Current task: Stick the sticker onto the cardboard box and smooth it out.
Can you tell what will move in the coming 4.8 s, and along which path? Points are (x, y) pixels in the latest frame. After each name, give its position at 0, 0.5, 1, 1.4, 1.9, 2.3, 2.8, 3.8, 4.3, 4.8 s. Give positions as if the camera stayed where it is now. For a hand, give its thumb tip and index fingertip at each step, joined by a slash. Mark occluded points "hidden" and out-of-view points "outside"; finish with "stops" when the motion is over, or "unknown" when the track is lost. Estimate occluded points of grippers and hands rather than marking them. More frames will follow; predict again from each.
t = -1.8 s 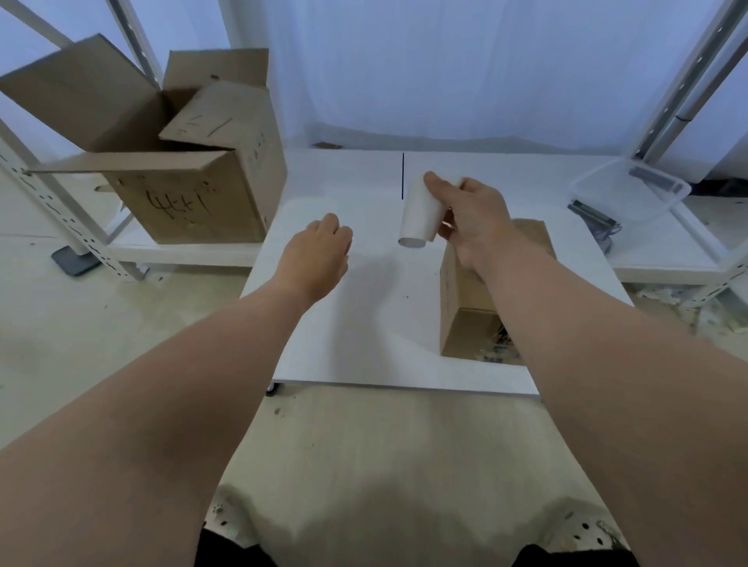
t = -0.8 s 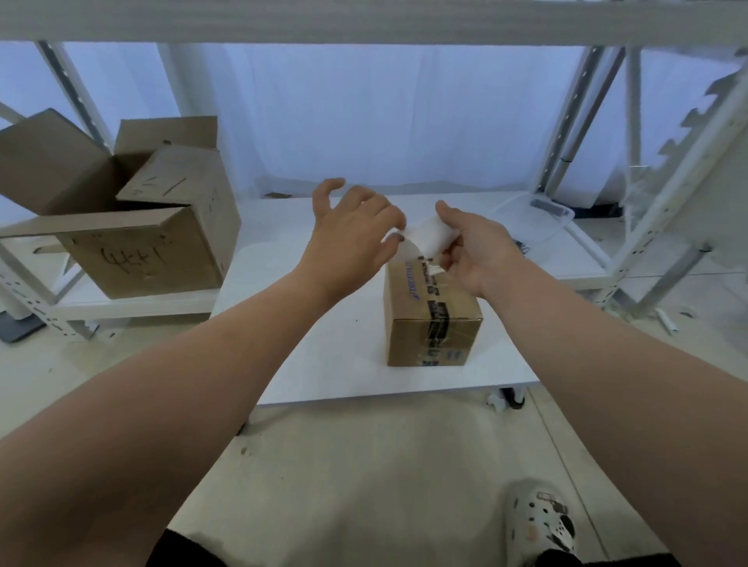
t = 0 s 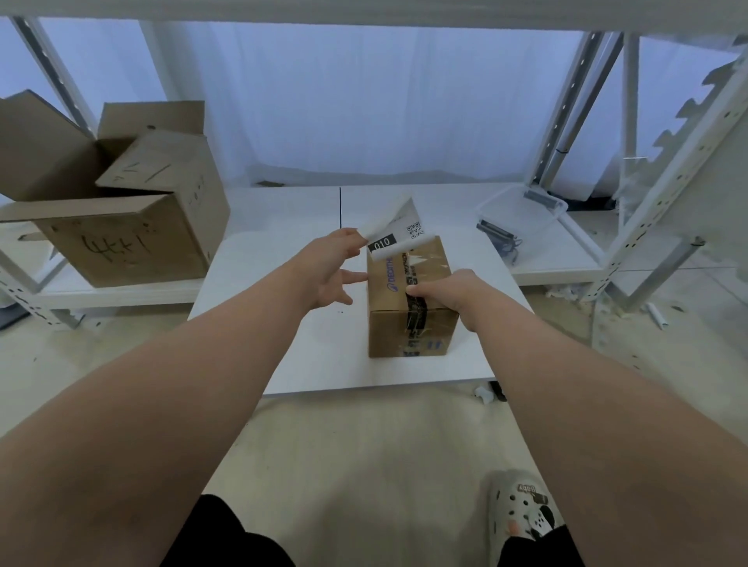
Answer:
white shipping label sticker: (395, 229) (361, 238) (304, 218) (296, 213) (313, 241) (341, 219) (362, 243) (364, 263) stops
small taped cardboard box: (410, 298) (396, 289) (344, 284) (346, 286) (368, 305) stops
left hand: (375, 234)/(375, 237) (349, 238)/(337, 245) (300, 212)/(277, 232) (299, 207)/(269, 224) (310, 241)/(288, 240) (312, 230)/(320, 230) (333, 226)/(340, 242) (350, 271)/(350, 264) (346, 264)/(350, 260) (346, 263)/(325, 246)
right hand: (398, 287)/(435, 284) (397, 284)/(415, 246) (338, 283)/(366, 255) (345, 266)/(384, 260) (349, 292)/(389, 259) (376, 220)/(372, 214) (373, 235)/(363, 224) (381, 259)/(379, 245) (382, 258)/(384, 245) (382, 263)/(396, 242)

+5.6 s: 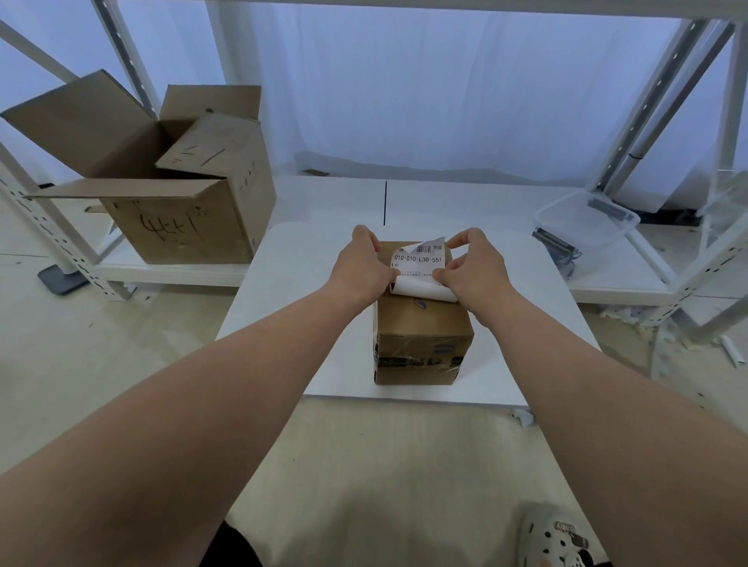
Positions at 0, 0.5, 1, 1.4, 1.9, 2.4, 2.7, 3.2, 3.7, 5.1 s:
white shipping label sticker: (421, 271) (423, 273) (424, 270) (420, 272) (417, 276) (417, 282) stops
left hand: (396, 265)/(378, 246) (399, 267)/(386, 252) (404, 267)/(399, 274) (410, 270)/(393, 275) (408, 270)/(392, 275) (417, 275)/(391, 263) (415, 278)/(387, 262) (401, 285)/(372, 267) (403, 303)/(415, 296) (398, 316)/(411, 303)
right hand: (436, 268)/(450, 243) (434, 274)/(453, 236) (435, 269)/(457, 237) (439, 272)/(455, 239) (434, 271)/(452, 236) (425, 277)/(443, 236) (430, 278)/(451, 243) (435, 284)/(470, 269) (443, 291)/(455, 293) (432, 295)/(423, 289)

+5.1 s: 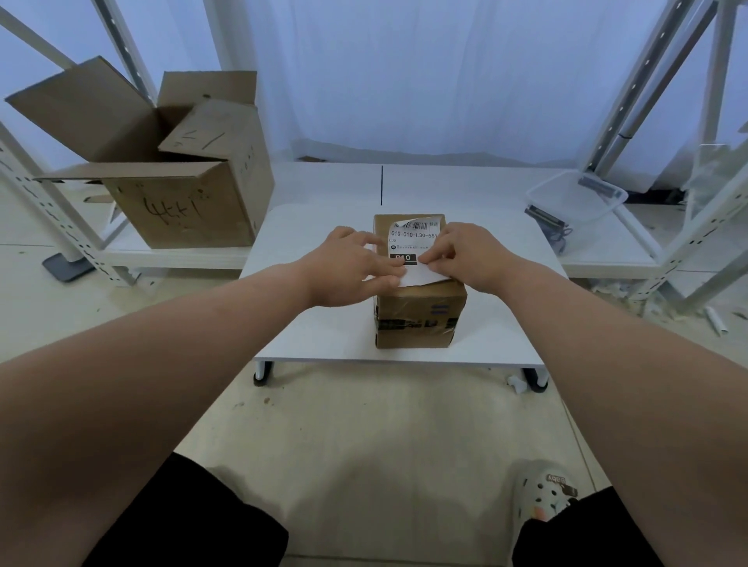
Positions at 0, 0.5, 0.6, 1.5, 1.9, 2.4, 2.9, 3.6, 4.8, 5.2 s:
left hand: (398, 278)/(409, 268) (380, 299)/(390, 289) (384, 304)/(392, 298) (408, 306)/(423, 265) (422, 309)/(436, 279) (429, 306)/(434, 274) (425, 304)/(421, 252) (440, 332)/(428, 258) (396, 241)/(377, 262) (417, 269)/(394, 268)
right hand: (428, 260)/(420, 256) (431, 259)/(420, 255) (429, 261)/(419, 256) (461, 273)/(446, 252) (456, 278)/(446, 249) (464, 277)/(450, 248) (462, 278)/(452, 250) (455, 273)/(450, 253) (421, 249)/(447, 261) (414, 278)/(426, 270)

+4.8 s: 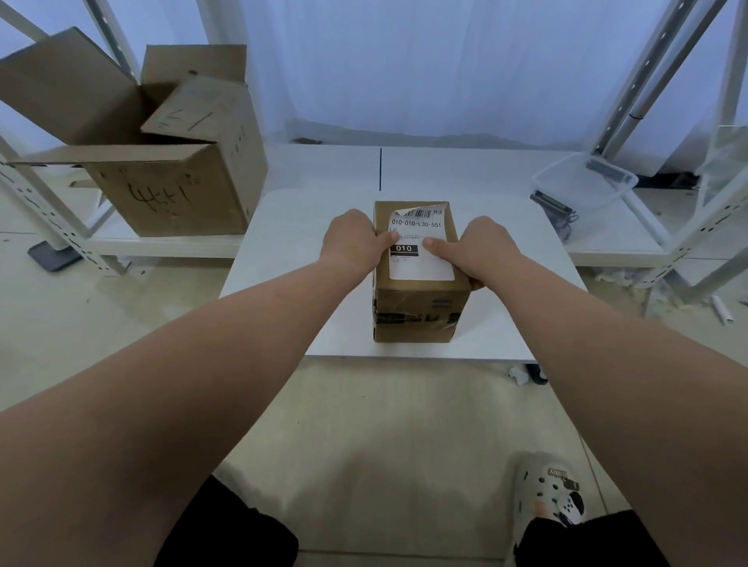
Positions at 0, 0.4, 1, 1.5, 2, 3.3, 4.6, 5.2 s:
left hand: (396, 231)/(376, 254) (418, 262)/(394, 260) (412, 247)/(381, 260) (421, 250)/(390, 264) (394, 252)/(385, 247) (419, 267)/(413, 229) (413, 277)/(406, 229) (394, 231)/(394, 212)
right hand: (423, 241)/(451, 253) (416, 273)/(428, 262) (410, 253)/(434, 252) (419, 249)/(443, 259) (439, 237)/(457, 251) (433, 252)/(423, 252) (429, 238)/(420, 247) (417, 240)/(393, 228)

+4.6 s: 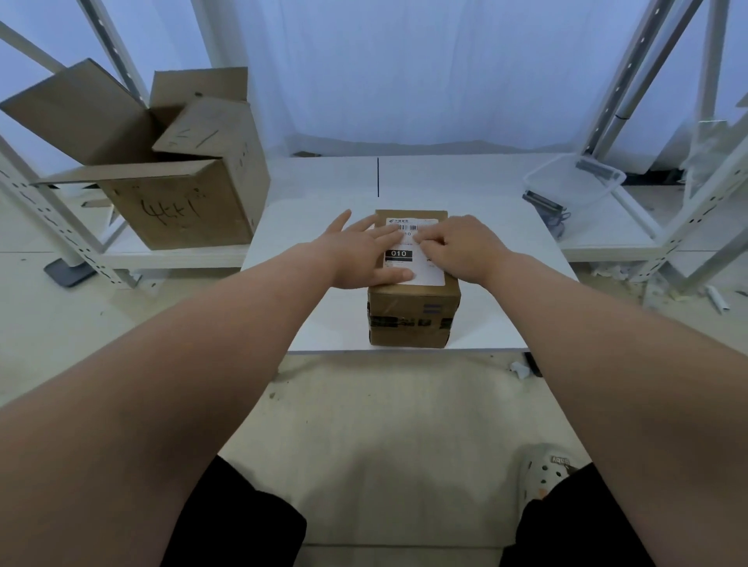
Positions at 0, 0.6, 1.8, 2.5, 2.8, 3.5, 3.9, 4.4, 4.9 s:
small taped cardboard box: (413, 279) (413, 279) (423, 275) (424, 275) (424, 269) (418, 274) stops
left hand: (410, 271)/(402, 228) (391, 231)/(391, 214) (410, 219)/(377, 212) (380, 204)/(372, 217) (419, 228)/(393, 222) (394, 228)/(386, 242) (403, 243)/(390, 249) (410, 275)/(412, 256) (387, 275)/(412, 262)
right hand: (423, 235)/(416, 245) (412, 237)/(390, 228) (431, 222)/(434, 226) (437, 208)/(445, 234) (432, 229)/(437, 229) (414, 253)/(442, 245) (412, 262)/(446, 237) (422, 276)/(432, 241) (435, 277)/(436, 233)

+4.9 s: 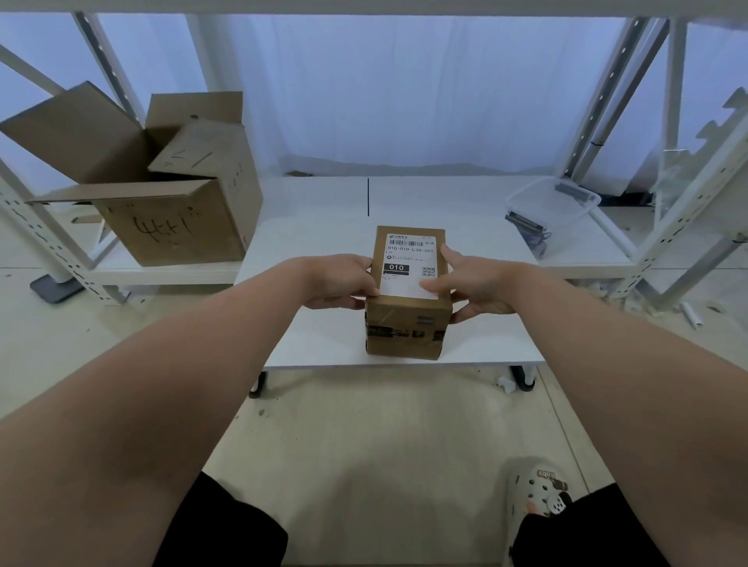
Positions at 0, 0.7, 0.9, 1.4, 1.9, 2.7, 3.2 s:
white shipping label sticker: (409, 265) (412, 263) (411, 263) (409, 266) (407, 265) (408, 265) (388, 246)
small taped cardboard box: (408, 292) (408, 291) (408, 291) (408, 291) (408, 291) (408, 291) (389, 274)
left hand: (375, 292)/(399, 279) (414, 275)/(414, 252) (412, 263)/(409, 237) (391, 244)/(391, 229) (386, 247)/(386, 230) (389, 254)/(389, 239) (375, 259)/(369, 239)
right hand: (421, 294)/(422, 252) (428, 262)/(423, 256) (429, 264)/(420, 241) (424, 252)/(407, 234) (412, 246)/(414, 238) (422, 255)/(423, 255) (408, 262)/(409, 249)

